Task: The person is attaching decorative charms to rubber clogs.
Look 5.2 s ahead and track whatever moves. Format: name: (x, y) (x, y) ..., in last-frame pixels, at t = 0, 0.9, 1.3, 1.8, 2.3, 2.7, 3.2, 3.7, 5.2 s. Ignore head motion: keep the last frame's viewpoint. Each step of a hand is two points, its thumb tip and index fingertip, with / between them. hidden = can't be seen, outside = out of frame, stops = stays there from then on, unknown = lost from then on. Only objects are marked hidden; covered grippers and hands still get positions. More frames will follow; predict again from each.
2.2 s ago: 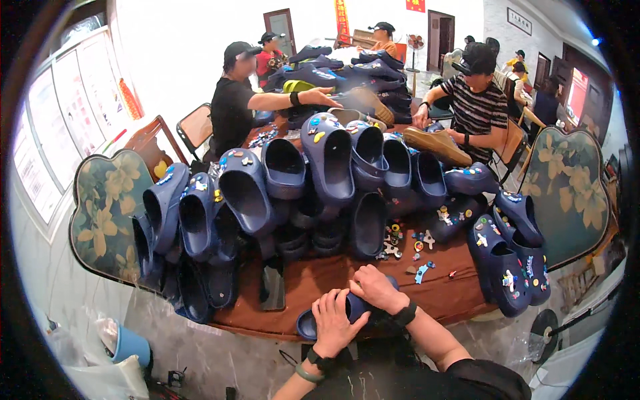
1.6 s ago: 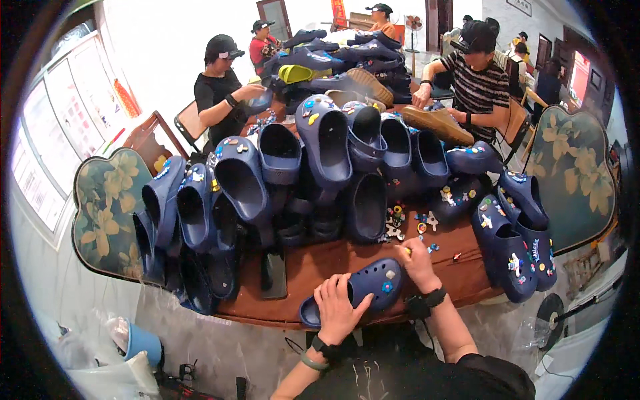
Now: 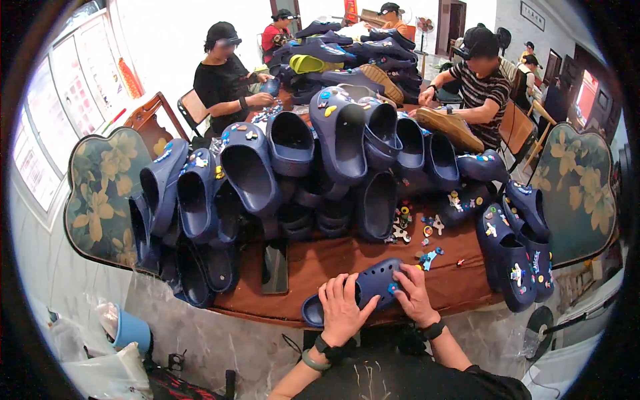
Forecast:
blue flower charm: (392, 288) (426, 280) (440, 277) stops
blue and white lettering charm: (428, 259) (428, 259) (428, 259) (428, 259) (428, 259) (428, 259) (428, 259) (428, 259) (373, 302)
left hand: (375, 298)/(354, 274) (373, 297)/(352, 274) (367, 301)/(349, 276) (360, 300)/(344, 275) stops
right hand: (395, 290)/(394, 276) (406, 288)/(413, 285) (391, 285)/(395, 264) (378, 276)/(385, 260) (379, 278)/(385, 275) (373, 271)/(380, 273) (374, 264)/(382, 271) (375, 263)/(384, 272) (378, 305)/(380, 301)

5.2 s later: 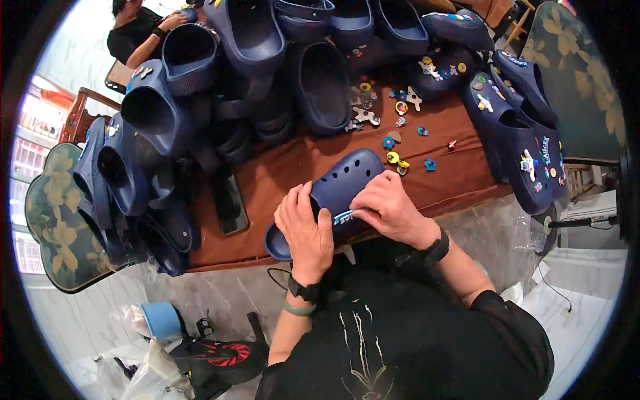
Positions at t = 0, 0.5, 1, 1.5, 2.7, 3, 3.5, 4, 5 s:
navy rubber clog: (328, 200) (327, 200) (331, 201) (328, 206) (327, 210) (334, 209) (331, 208) (331, 219) (335, 203)
brown oval charm: (394, 136) (394, 136) (369, 156) (340, 178) (323, 179) (326, 186) (331, 178) (331, 180) (332, 184)
left hand: (329, 210)/(307, 184) (338, 217)/(307, 188) (338, 218)/(307, 188) (344, 216)/(310, 187) (347, 216)/(314, 186) (349, 223)/(315, 191) (344, 221)/(316, 185) (354, 224)/(323, 192) (340, 220)/(312, 187)
right hand: (356, 215)/(357, 210) (348, 214)/(355, 203) (398, 138)/(398, 129) (347, 180)/(349, 174) (343, 184)/(327, 176) (344, 201)/(340, 195) (344, 190)/(329, 179) (347, 191)/(337, 187) (375, 216)/(360, 198)

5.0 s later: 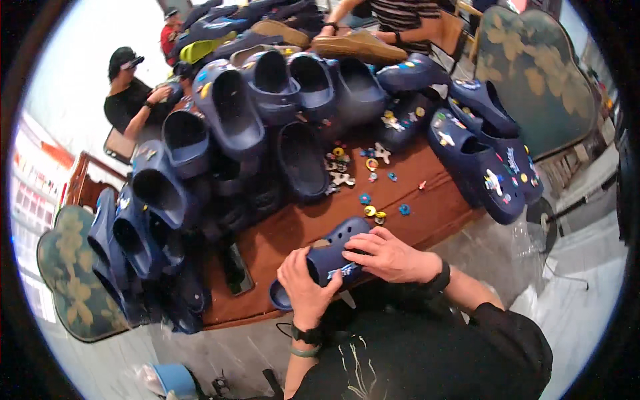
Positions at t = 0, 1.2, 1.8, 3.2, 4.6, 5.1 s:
round red and yellow cartoon charm: (371, 164) (369, 192) (343, 239) stops
white figure charm: (341, 179) (341, 179) (341, 179) (347, 170) hidden (363, 175)
right hand: (365, 266)/(349, 253) (370, 199)/(371, 192) (360, 252)/(349, 239) (362, 173)/(361, 172) (358, 162)/(361, 158) (369, 234)/(369, 227)

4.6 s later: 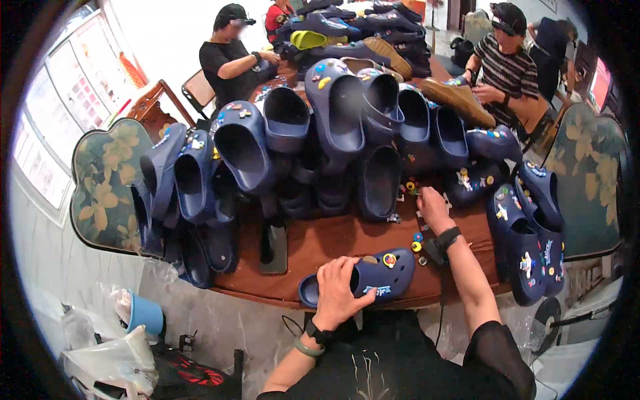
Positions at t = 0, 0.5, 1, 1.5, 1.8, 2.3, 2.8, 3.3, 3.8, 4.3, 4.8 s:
round yellow charm: (416, 246) (416, 246) (416, 246) (416, 246) (416, 246) (416, 246) (414, 234) (399, 271) (394, 275) (398, 273) (403, 282)
right hand: (417, 196)/(422, 194) (407, 261)/(410, 255) (405, 277)/(402, 264) (407, 282)/(402, 273) (417, 275)/(411, 266) (413, 245)/(410, 236) (416, 238)/(418, 235) (400, 274)/(401, 272) (394, 287)/(396, 276) (397, 283)/(403, 274) (410, 292)/(411, 289)

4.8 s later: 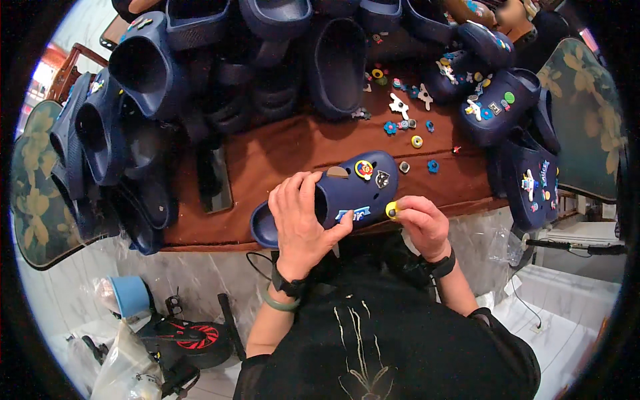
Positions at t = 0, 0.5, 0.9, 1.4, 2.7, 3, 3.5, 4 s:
navy rubber clog: (332, 197) (333, 196) (334, 196) (336, 198) (332, 182) (321, 183) (302, 170) (301, 170)
round yellow charm: (392, 210) (380, 198) (379, 196) (378, 203) (365, 175) (362, 179) (335, 158) (335, 158)
left hand: (344, 214)/(318, 174) (344, 212)/(320, 175) (345, 215)/(319, 177) (353, 210)/(325, 173) (355, 201)/(318, 168) (343, 206)/(301, 171) (317, 186)/(270, 154) (308, 187)/(261, 155)
right hand: (396, 216)/(399, 213) (379, 199)/(386, 196) (377, 202)/(379, 199) (380, 202)/(383, 194) (365, 181)/(371, 176) (356, 186)/(360, 178) (399, 191)/(401, 182) (429, 161)/(430, 159)

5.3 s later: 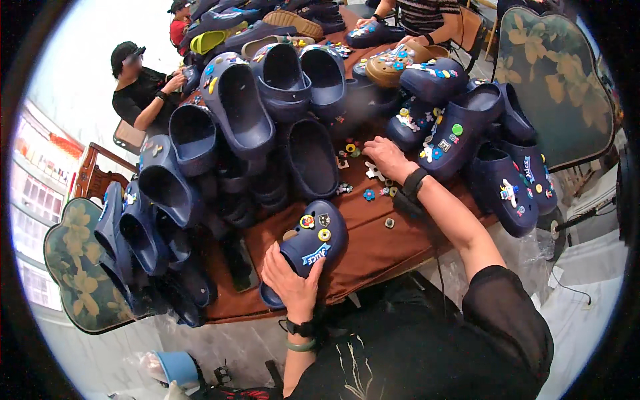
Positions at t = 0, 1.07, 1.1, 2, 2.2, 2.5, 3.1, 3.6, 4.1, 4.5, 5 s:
left hand: (319, 259)/(275, 244) (312, 259)/(269, 244) (312, 260)/(269, 244) (314, 261)/(270, 244) (312, 262)/(269, 246) (310, 260)/(270, 242) (311, 259)/(270, 243) (312, 262)/(270, 247) (320, 259)/(275, 245) (327, 253)/(283, 242) (329, 251)/(287, 239)
right hand: (375, 159)/(365, 155) (374, 154)/(372, 156) (369, 151)/(366, 153) (348, 164)/(349, 156) (340, 188)/(345, 188) (357, 256)/(370, 253) (407, 208)/(407, 200) (404, 183)/(406, 187) (412, 195)/(407, 198) (423, 180)/(429, 206) (381, 242)/(382, 257)

